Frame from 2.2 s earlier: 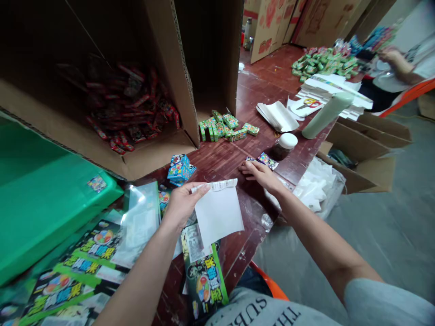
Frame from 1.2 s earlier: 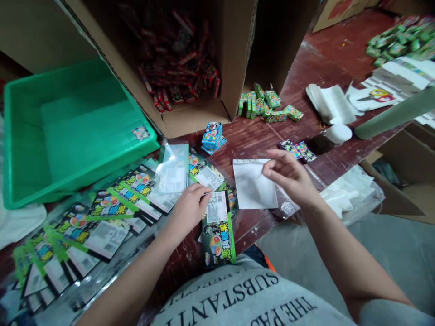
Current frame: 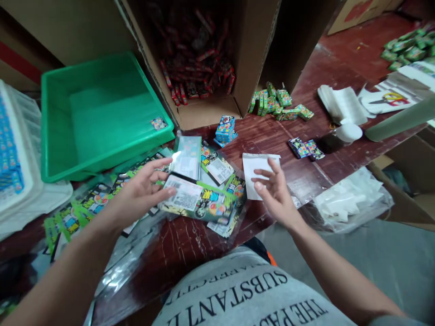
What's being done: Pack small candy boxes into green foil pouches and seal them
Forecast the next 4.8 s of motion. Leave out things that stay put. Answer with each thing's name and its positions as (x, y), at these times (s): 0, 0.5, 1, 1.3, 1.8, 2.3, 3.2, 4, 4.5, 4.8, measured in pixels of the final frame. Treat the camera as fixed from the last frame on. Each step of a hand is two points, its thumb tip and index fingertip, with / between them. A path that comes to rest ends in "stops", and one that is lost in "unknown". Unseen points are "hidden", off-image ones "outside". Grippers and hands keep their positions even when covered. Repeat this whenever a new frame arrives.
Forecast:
green and black foil pouch: (197, 200) (227, 219) (229, 227) (231, 230) (234, 230) (231, 238) (221, 259) outside stops
green and black foil pouch: (162, 172) (162, 172) (162, 172) (162, 172) (162, 172) (162, 172) (162, 172) (162, 172) (156, 180) (147, 187)
left hand: (181, 192)/(176, 162) (211, 207)/(204, 190) (216, 201)/(214, 191) (224, 201)/(224, 202) (227, 210)/(227, 206) (227, 213)/(238, 212) (211, 234)/(212, 221) (98, 243)/(103, 230) (143, 201)/(149, 197) (120, 192)/(141, 184)
right hand: (252, 188)/(266, 159) (233, 195)/(254, 164) (240, 202)/(256, 165) (241, 202)/(247, 165) (255, 206)/(251, 175) (251, 213)/(249, 180) (223, 221)/(217, 215) (157, 236)/(142, 201) (173, 209)/(169, 198) (199, 187)/(190, 180)

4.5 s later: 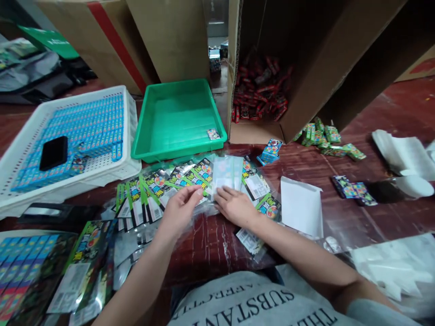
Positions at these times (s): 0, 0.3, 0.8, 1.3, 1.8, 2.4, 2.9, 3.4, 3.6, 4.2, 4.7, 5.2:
green and black foil pouch: (203, 177) (200, 181) (228, 218) (233, 212) (238, 230) (237, 230) (238, 226) (238, 226) (238, 226) (239, 218) (241, 205) (248, 224)
dark purple candy box: (213, 135) (213, 135) (213, 135) (213, 135) (213, 135) (213, 135) (213, 132) (265, 190) (280, 216) (302, 222) (329, 230) (308, 246)
blue candy box: (273, 148) (273, 148) (273, 148) (273, 148) (273, 148) (273, 148) (271, 145) (294, 190) (310, 212) (271, 218) (313, 221) (292, 234)
left hand: (203, 190)/(201, 189) (198, 177)/(203, 176) (240, 221)/(242, 220) (245, 202)/(243, 196) (241, 213)/(226, 188) (226, 192)/(224, 180) (214, 139)/(215, 126) (268, 175)/(266, 166) (290, 212)/(291, 206) (242, 236)/(272, 251) (247, 222)/(267, 234) (262, 246)/(265, 212)
right hand: (215, 206)/(212, 196) (251, 193)/(242, 185) (239, 203)/(237, 189) (265, 200)/(263, 186) (253, 206)/(254, 190) (255, 189)/(253, 172) (266, 154)/(273, 126) (292, 209)/(305, 168) (312, 233)/(318, 189) (267, 232)/(267, 199) (315, 244)/(320, 205) (294, 258)/(292, 224)

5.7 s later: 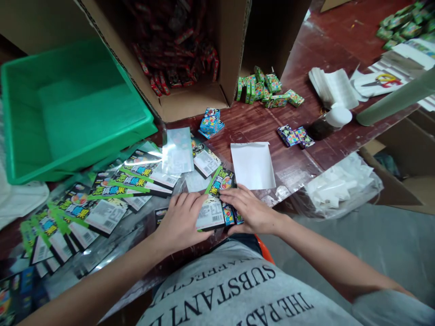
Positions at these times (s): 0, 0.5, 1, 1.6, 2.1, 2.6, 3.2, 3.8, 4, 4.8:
green and black foil pouch: (194, 216) (195, 215) (196, 197) (190, 213) (190, 213) (190, 213) (190, 213) (190, 213) (197, 212) (193, 216)
green candy box: (277, 101) (277, 101) (277, 101) (269, 115) (269, 178) (266, 189) (265, 192) (260, 200) (263, 201) (229, 200)
red candy box: hidden hidden hidden hidden (228, 157) (241, 191) (252, 198) (248, 198) (248, 200) (218, 202)
left hand: (210, 228)/(208, 197) (210, 222)/(210, 194) (189, 176)/(194, 158) (166, 61)/(164, 66) (226, 156)/(226, 136) (241, 204)/(247, 173) (254, 217)/(254, 184) (247, 215)/(249, 173) (225, 224)/(219, 179) (204, 226)/(205, 195)
right hand: (230, 237)/(221, 199) (232, 222)/(221, 194) (245, 141)/(249, 119) (261, 120)/(270, 108) (265, 188)/(273, 162) (272, 203)/(269, 178) (262, 205)/(271, 176) (253, 219)/(249, 183) (254, 218)/(248, 185) (234, 222)/(218, 185)

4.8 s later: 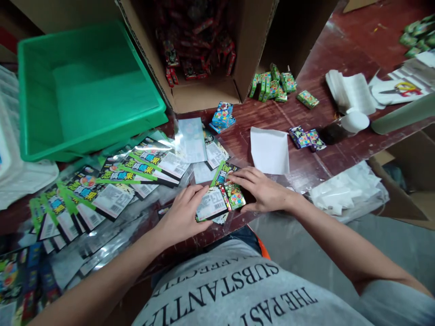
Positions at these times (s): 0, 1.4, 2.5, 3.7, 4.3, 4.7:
white paper sheet: (270, 150) (270, 150) (270, 150) (250, 162) (252, 162) (259, 157)
green and black foil pouch: (198, 208) (204, 205) (210, 200) hidden hidden hidden
left hand: (209, 219)/(212, 189) (196, 185)/(195, 178) (206, 170)/(205, 174) unknown
right hand: (239, 218)/(226, 179) (220, 184)/(223, 171) (221, 170)/(224, 173) (257, 137)/(259, 135) (250, 140)/(247, 122) (283, 126)/(284, 106)

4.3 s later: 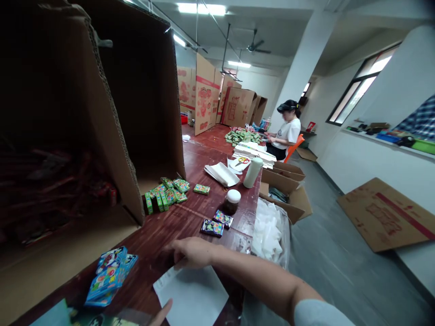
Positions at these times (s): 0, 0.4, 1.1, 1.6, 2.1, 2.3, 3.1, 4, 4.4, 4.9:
white paper sheet: (192, 295) (191, 302) (197, 305) stops
right hand: (175, 274)/(163, 253) (191, 265)/(186, 235) outside outside outside/(174, 318) outside outside outside outside unknown

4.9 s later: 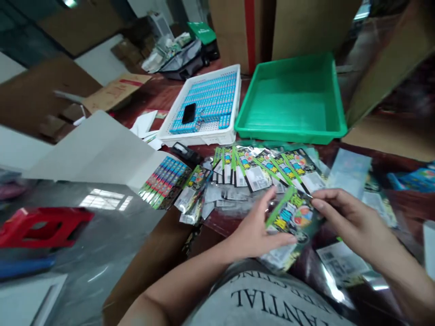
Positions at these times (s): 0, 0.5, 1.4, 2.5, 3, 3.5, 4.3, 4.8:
green and black foil pouch: (289, 226) (176, 196) (210, 169) hidden hidden hidden hidden hidden
green and black foil pouch: (304, 168) (304, 168) (262, 192) (325, 221) (322, 233) (334, 235) stops
blue candy box: outside outside outside outside outside outside (405, 253) (397, 260)
left hand: (298, 242)/(284, 190) (194, 186)/(192, 183) (279, 183)/(277, 182) (354, 207)/(341, 189) (328, 195)/(322, 191) unknown

